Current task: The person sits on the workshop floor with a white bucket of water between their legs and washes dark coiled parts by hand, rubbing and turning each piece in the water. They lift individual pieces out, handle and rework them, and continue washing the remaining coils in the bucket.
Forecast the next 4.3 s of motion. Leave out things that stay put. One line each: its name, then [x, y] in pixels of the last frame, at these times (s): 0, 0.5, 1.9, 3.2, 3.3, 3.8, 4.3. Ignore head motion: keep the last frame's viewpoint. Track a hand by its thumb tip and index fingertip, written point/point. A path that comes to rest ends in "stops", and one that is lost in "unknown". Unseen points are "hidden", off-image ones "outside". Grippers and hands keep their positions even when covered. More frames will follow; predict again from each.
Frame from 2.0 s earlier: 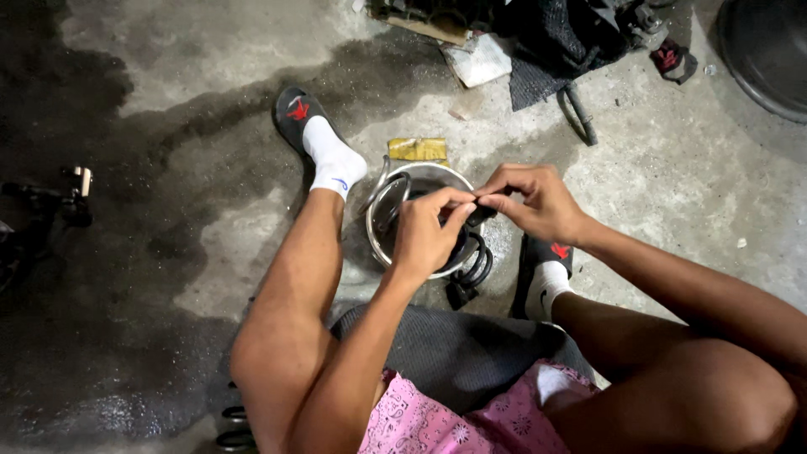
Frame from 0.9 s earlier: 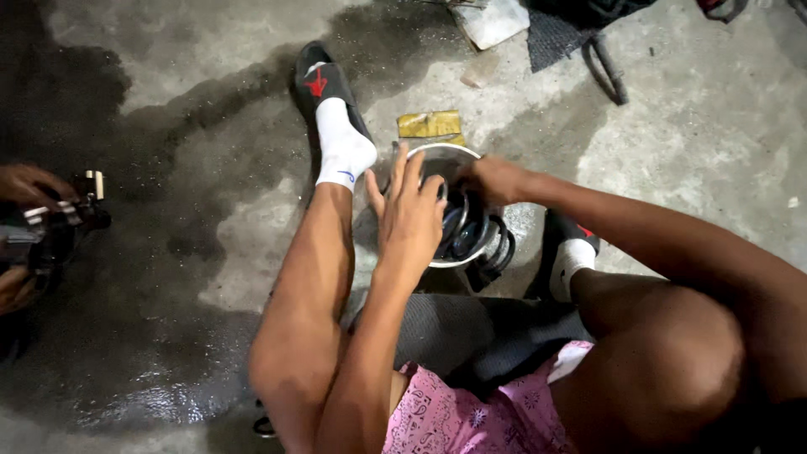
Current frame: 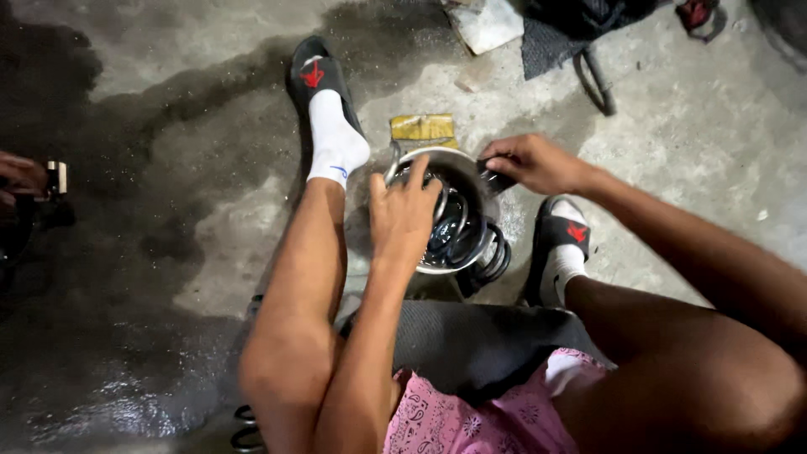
black metal coil spring: [431, 214] [418, 217] [398, 212] [394, 219] [402, 212] stops
small black sandpaper piece: [496, 178] [453, 196] [458, 209] [448, 225] [447, 227] hidden hidden
left hand: [420, 196]/[429, 191] [399, 207]/[413, 197] [370, 217]/[388, 205] [375, 222]/[392, 206] [374, 218]/[396, 209] [380, 218]/[398, 207] [382, 220]/[398, 205]
right hand: [490, 167]/[481, 170] [450, 195]/[450, 186] [448, 209]/[450, 198] [445, 238]/[443, 214] [453, 242]/[449, 224] [445, 233]/[440, 214] [445, 236]/[441, 221]

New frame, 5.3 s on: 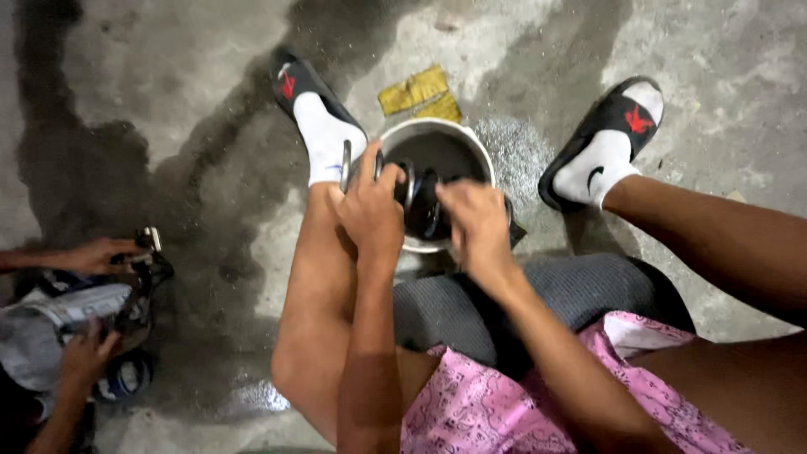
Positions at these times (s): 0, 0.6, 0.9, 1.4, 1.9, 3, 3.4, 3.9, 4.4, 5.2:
black metal coil spring: [406, 192] [408, 191] [408, 193] [411, 192] [418, 193] [414, 145] [412, 164] [418, 173] [420, 170] [424, 163]
small black sandpaper piece: hidden [469, 170] [448, 182] [469, 155] hidden hidden hidden hidden hidden hidden
left hand: [387, 191]/[398, 181] [390, 184]/[400, 179] [390, 197]/[399, 183] [391, 194]/[401, 180] [398, 187]/[407, 175] [476, 142]/[474, 129] [474, 174]/[467, 164] [476, 185]/[465, 184] [518, 196]/[494, 186] [481, 164]/[457, 133]
right hand: [458, 211]/[443, 188] [472, 170]/[470, 161] [446, 185]/[444, 174] [463, 162]/[465, 140] [460, 160]/[467, 163] [463, 175]/[463, 114] [469, 210]/[475, 158] [471, 219]/[482, 173] [491, 249]/[486, 205] [489, 170]/[464, 169]

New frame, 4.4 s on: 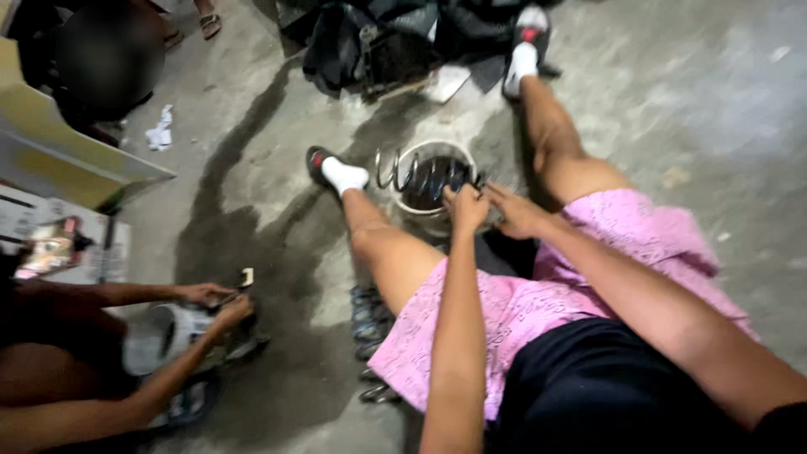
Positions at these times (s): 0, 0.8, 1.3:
left hand: [492, 184]/[477, 184] [465, 171]/[449, 160] [478, 173]/[470, 169]
right hand: [483, 225]/[471, 191] [459, 151]/[450, 166] [446, 199]/[459, 194]

